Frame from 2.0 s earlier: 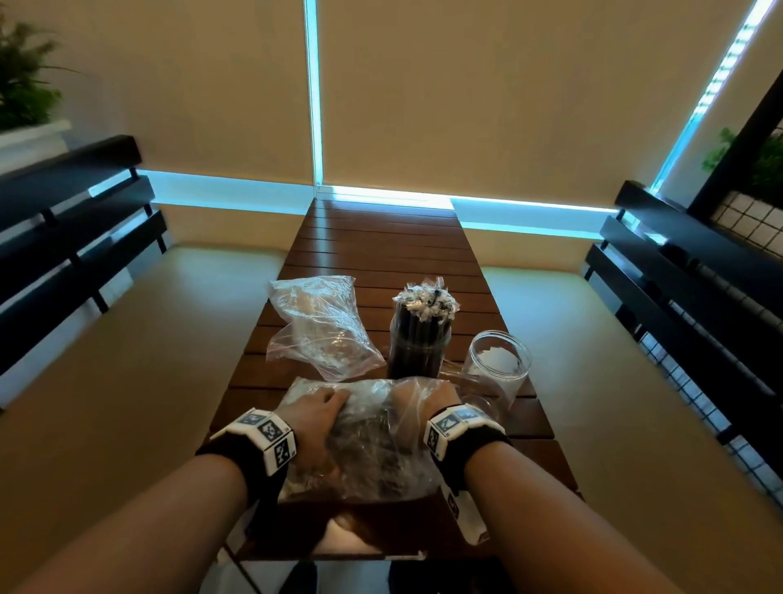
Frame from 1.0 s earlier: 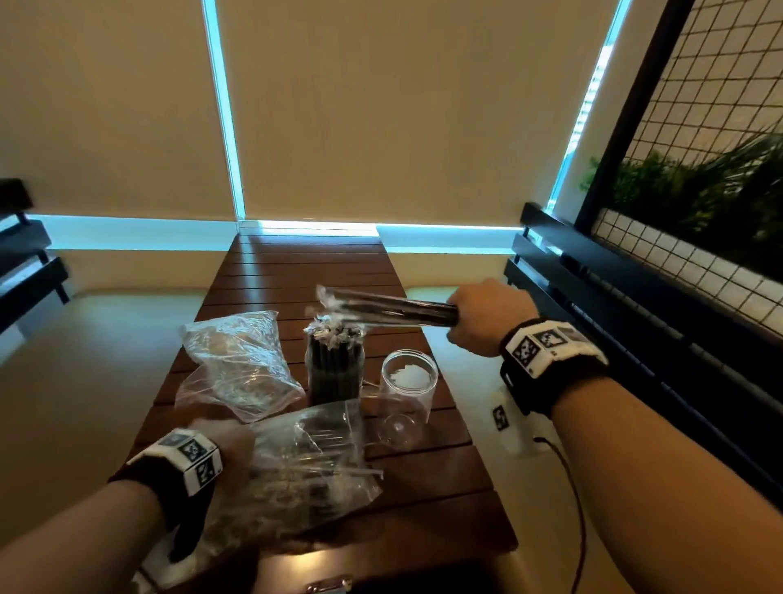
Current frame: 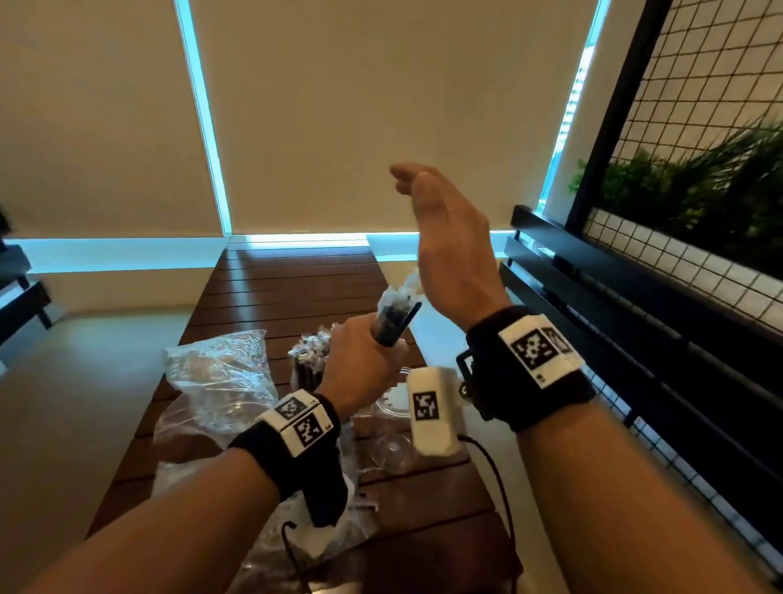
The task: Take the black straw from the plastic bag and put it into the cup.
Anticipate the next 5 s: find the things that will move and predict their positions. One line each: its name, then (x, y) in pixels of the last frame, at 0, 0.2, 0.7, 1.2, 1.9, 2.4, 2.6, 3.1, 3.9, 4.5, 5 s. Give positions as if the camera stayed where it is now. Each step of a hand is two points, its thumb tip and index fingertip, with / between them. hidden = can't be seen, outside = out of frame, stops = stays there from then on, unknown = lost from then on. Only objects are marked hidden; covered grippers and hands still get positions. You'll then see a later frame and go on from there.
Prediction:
bundle of wrapped black straws: (384, 333) (388, 336) (396, 340) (388, 375) (378, 403) stops
left hand: (405, 338)/(388, 354) (441, 332)/(432, 299) (427, 325)/(409, 342) (419, 371)/(392, 339) (417, 347)/(411, 304) (395, 318)/(394, 307) (365, 354)/(347, 370) (290, 508)/(291, 423) (267, 559)/(287, 443) (263, 556)/(272, 452) (261, 555)/(263, 471)
right hand: (425, 182)/(387, 178) (358, 257)/(348, 275) (379, 406)/(404, 353) (380, 414)/(387, 379) (370, 412)/(380, 374) (366, 389)/(405, 352) (373, 377)/(404, 347) (368, 442)/(368, 444) (296, 511)/(304, 482) (310, 508)/(312, 480) (358, 441)/(360, 438)

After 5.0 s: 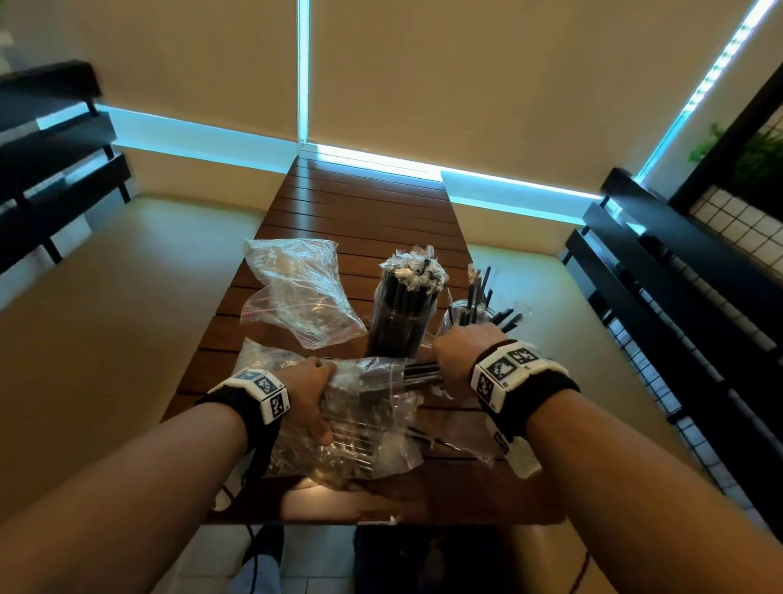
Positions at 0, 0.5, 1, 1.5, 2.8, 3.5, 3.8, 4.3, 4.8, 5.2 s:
bundle of wrapped black straws: (410, 374) (489, 322) (455, 263) (484, 262) (546, 215) (518, 184) (523, 198) (556, 178) (596, 201) (540, 226)
left hand: (333, 440)/(335, 370) (336, 436)/(330, 368) (442, 351)/(423, 339) (498, 200)/(469, 238) (536, 155)/(494, 175) (575, 158)/(516, 179) (570, 173)/(510, 201) (587, 160)/(547, 185) (582, 186)/(530, 214) (545, 213)/(514, 237)
right hand: (442, 364)/(442, 362) (539, 308)/(560, 311) (498, 313)/(503, 313) (419, 399)/(435, 369) (440, 336)/(457, 268) (416, 326)/(427, 322) (418, 325)/(426, 313) (438, 311)/(437, 294) (456, 314)/(462, 273) (466, 343)/(534, 292)

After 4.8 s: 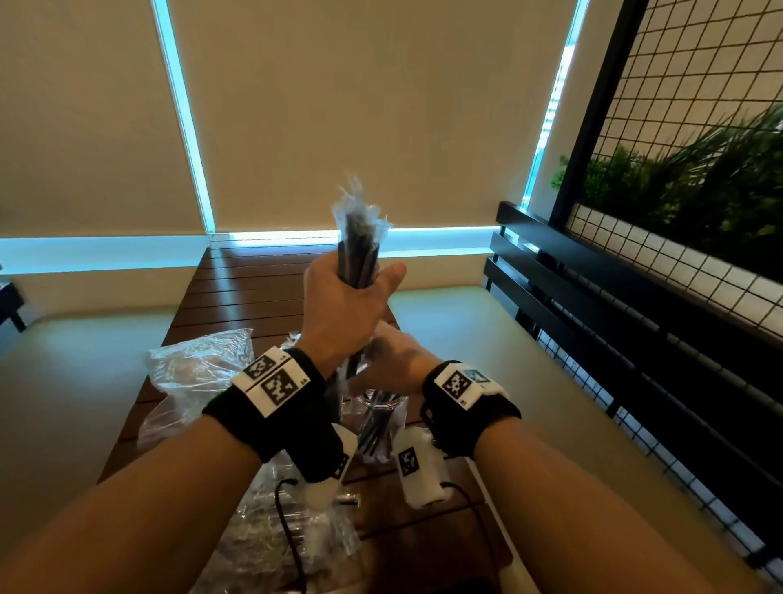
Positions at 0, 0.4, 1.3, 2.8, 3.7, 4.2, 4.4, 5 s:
bundle of wrapped black straws: (379, 414) (379, 414) (390, 371) hidden hidden hidden hidden hidden
bundle of wrapped black straws: (355, 300) (358, 311) (344, 252) (365, 401) (354, 406) stops
left hand: (399, 262)/(366, 293) (393, 281)/(372, 308) (373, 222)/(356, 239) (411, 334)/(401, 313) (256, 373)/(259, 371) (219, 571)/(254, 466) (221, 580)/(249, 465) (226, 582)/(235, 459)
right hand: (337, 391)/(344, 346) (365, 412)/(426, 342) (383, 365)/(384, 365) (362, 388)/(371, 370) (330, 357)/(338, 357) (301, 489)/(301, 482) (292, 515)/(297, 511) (286, 524)/(285, 499)

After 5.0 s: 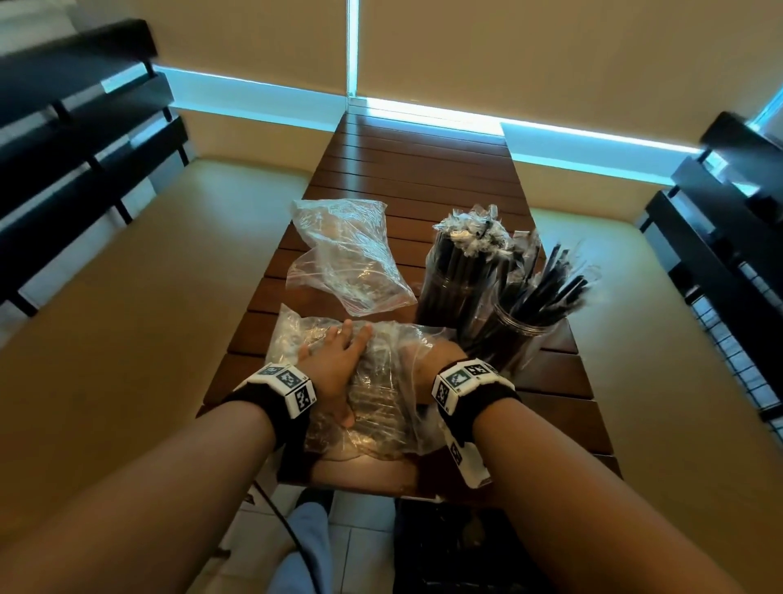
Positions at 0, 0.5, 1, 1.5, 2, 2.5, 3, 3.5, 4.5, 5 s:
bundle of wrapped black straws: hidden (410, 366) (477, 336) (490, 209) (427, 158) (464, 149) (522, 180) (564, 190) (599, 137) (557, 255)
left hand: (349, 423)/(368, 323) (350, 424)/(365, 325) (352, 425)/(365, 322) (375, 382)/(382, 307) (492, 91)/(460, 123) (534, 135)/(490, 151) (548, 197)/(565, 175) (630, 160)/(584, 175) (667, 48)/(610, 91) (631, 245)/(572, 238)
right hand: (404, 396)/(403, 374) (439, 369)/(442, 355) (515, 311)/(530, 323) (562, 225)/(565, 222) (429, 253)/(449, 239) (430, 304)/(422, 256) outside/(503, 22) (514, 327)/(600, 256) (516, 295)/(562, 255) (509, 286)/(542, 260)

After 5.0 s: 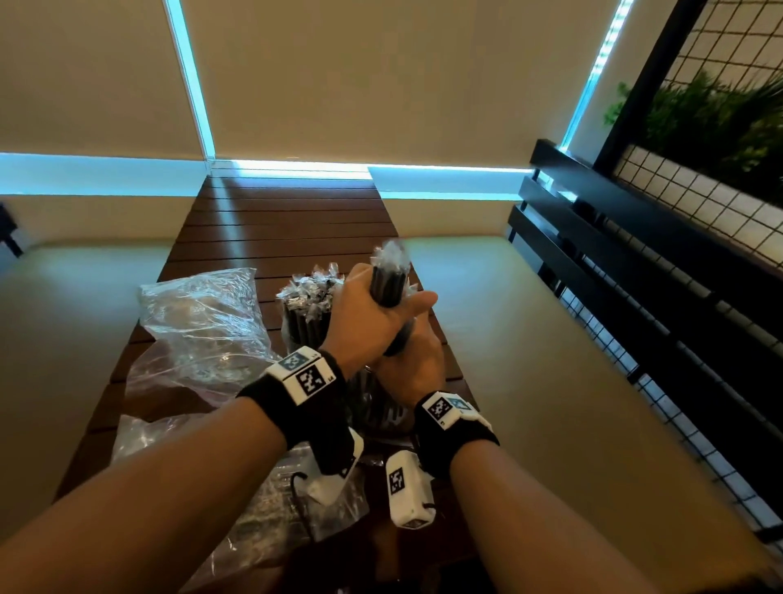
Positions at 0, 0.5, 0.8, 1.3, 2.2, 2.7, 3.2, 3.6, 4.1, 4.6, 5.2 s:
bundle of wrapped black straws: (384, 312) (374, 358) (374, 358) (374, 358) (374, 358) (374, 358) (374, 358) (374, 358) (374, 358) hidden hidden
bundle of wrapped black straws: hidden hidden hidden hidden hidden hidden (291, 456) (265, 464) (339, 398) (347, 343) (299, 287)
left hand: (440, 293)/(402, 289) (438, 276)/(445, 241) (441, 321)/(431, 289) (441, 343)/(436, 263) (190, 569)/(217, 405) (204, 556)/(204, 405) (213, 550)/(210, 413) (229, 537)/(229, 421) (238, 529)/(220, 416) (251, 444)/(236, 392) (286, 287)/(311, 301)
right hand: (363, 344)/(393, 308) (350, 338)/(395, 311) (365, 339)/(386, 311) (416, 453)/(413, 421) (273, 506)/(275, 458) (276, 492)/(274, 457) (322, 455)/(330, 432) (295, 459)/(302, 437) (410, 385)/(419, 386) (396, 366)/(413, 359) (322, 348)/(341, 347)

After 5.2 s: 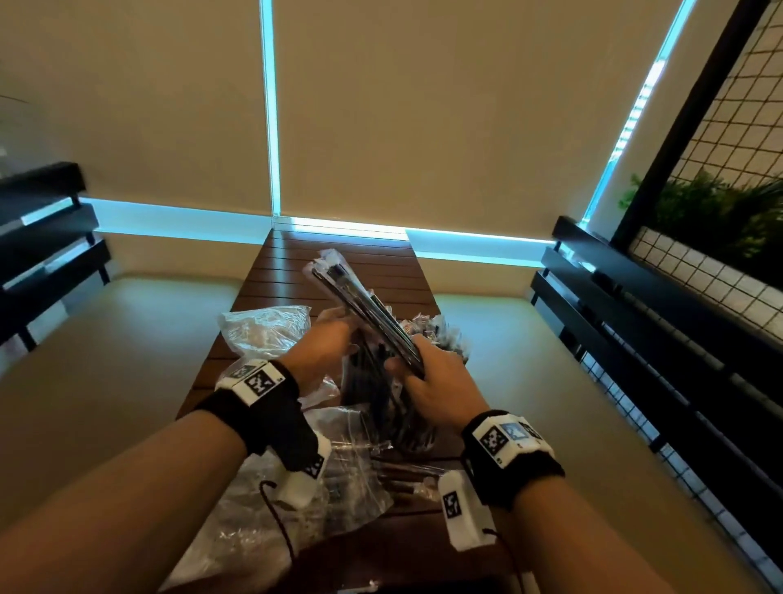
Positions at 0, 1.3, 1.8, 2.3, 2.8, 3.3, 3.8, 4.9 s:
bundle of wrapped black straws: (373, 316) (367, 205) (375, 233) (410, 301) (402, 292) (424, 297) (431, 336) (428, 368)
left hand: (363, 316)/(381, 327) (443, 188)/(404, 211) (447, 224)/(414, 241) (441, 313)/(412, 322) (440, 273)/(419, 291) (456, 275)/(441, 288) (461, 326)/(446, 335) (464, 360)/(445, 311)
right hand: (386, 361)/(398, 363) (349, 347)/(362, 342) (424, 277)/(357, 303) (449, 127)/(412, 147) (458, 338)/(487, 292) (396, 380)/(442, 338) (410, 363)/(441, 341) (416, 362)/(440, 342)

